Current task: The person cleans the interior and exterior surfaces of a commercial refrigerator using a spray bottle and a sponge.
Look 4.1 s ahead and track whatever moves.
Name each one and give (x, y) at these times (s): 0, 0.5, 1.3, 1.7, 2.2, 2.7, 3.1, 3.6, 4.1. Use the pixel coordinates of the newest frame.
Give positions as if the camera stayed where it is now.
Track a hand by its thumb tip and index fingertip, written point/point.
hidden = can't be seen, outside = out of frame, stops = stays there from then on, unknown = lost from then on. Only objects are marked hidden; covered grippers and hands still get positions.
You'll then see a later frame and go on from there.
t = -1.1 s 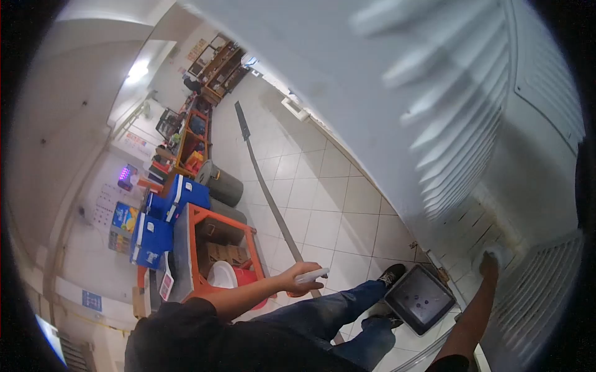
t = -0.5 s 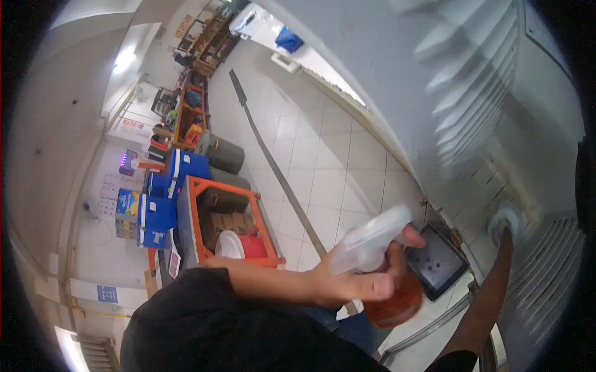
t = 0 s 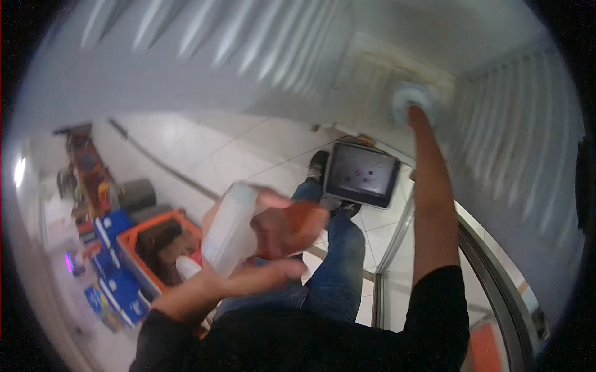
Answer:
spray bottle with orange liquid: (259, 231) (295, 209) (430, 150) (420, 141) (414, 143) (424, 140) (425, 144) (496, 150) (477, 222)
yellow sponge: hidden (447, 116) (490, 188) (502, 163) (513, 128) (504, 160) (503, 160) (526, 124) (522, 98)
left hand: (302, 272)/(284, 196) (314, 215)/(313, 200) (449, 165)/(441, 157) (439, 152)/(439, 141) (435, 158)/(438, 142) (449, 156)/(434, 150) (449, 162)/(442, 153) (506, 177)/(504, 124) (522, 132)/(523, 110)
right hand: (419, 108)/(419, 96) (441, 109)/(442, 102) (494, 184)/(497, 175) (505, 152)/(512, 149) (495, 125)/(502, 122) (477, 164)/(492, 157) (481, 166)/(493, 155) (485, 160)/(506, 140) (494, 201)/(488, 202)

